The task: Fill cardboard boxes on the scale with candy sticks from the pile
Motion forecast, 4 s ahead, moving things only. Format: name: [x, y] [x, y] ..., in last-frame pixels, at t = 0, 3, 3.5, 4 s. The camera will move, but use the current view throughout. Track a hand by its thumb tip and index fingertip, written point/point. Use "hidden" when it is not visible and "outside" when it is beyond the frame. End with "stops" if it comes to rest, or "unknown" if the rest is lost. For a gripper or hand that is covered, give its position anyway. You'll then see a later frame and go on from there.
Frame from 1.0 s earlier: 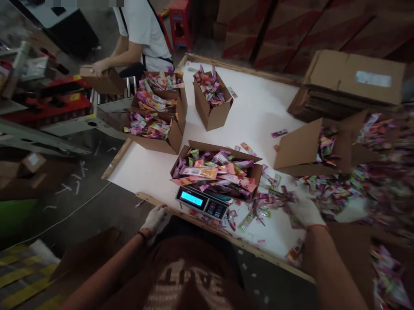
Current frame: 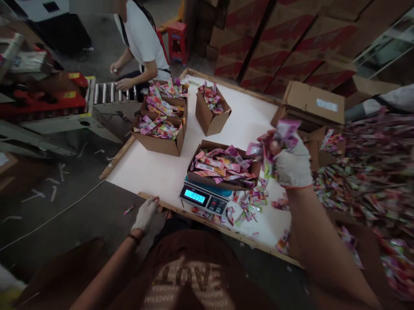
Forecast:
right hand: [266, 143]/[266, 136] [269, 184]/[268, 177] [216, 224]/[214, 226] [273, 211]/[273, 217]

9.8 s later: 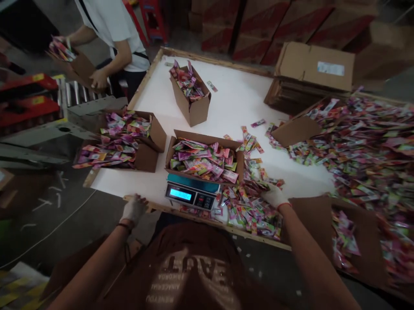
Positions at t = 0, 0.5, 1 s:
open cardboard box of candy sticks: [118, 155] [120, 144] [125, 132]
handful of candy sticks: [260, 186] [238, 174] [206, 156]
left hand: [137, 192]/[139, 193] [114, 148]/[123, 150] [126, 157]/[134, 160]

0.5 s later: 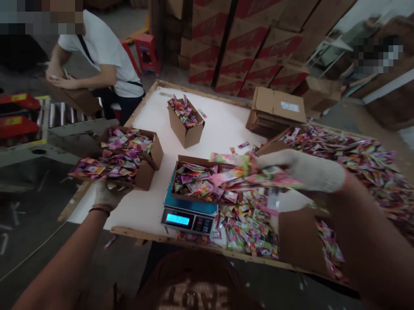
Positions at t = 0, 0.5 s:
open cardboard box of candy sticks: [115, 170] [121, 158]
handful of candy sticks: [235, 194] [208, 179]
left hand: [108, 175]/[117, 176] [119, 183]/[128, 186]

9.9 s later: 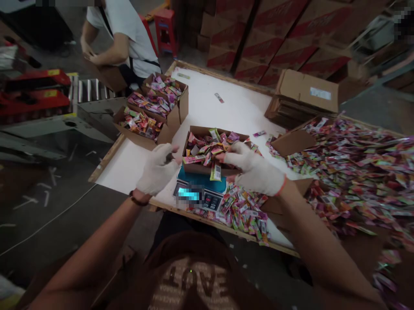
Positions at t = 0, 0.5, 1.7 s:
few candy sticks: [223, 158] [273, 165] [288, 164]
candy stick: hidden [188, 159] [186, 139]
left hand: [181, 158]/[179, 151] [181, 159]/[181, 165] [194, 140]/[194, 141]
right hand: [227, 174]/[215, 162] [265, 167]/[259, 158] [281, 170]/[279, 162]

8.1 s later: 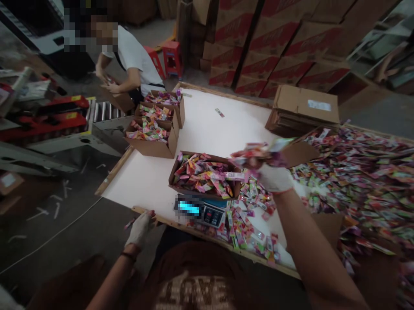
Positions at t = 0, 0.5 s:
handful of candy sticks: [260, 155] [288, 197]
left hand: [154, 208]/[154, 210] [158, 172]/[158, 173]
right hand: [250, 161]/[246, 157] [269, 197]/[272, 193]

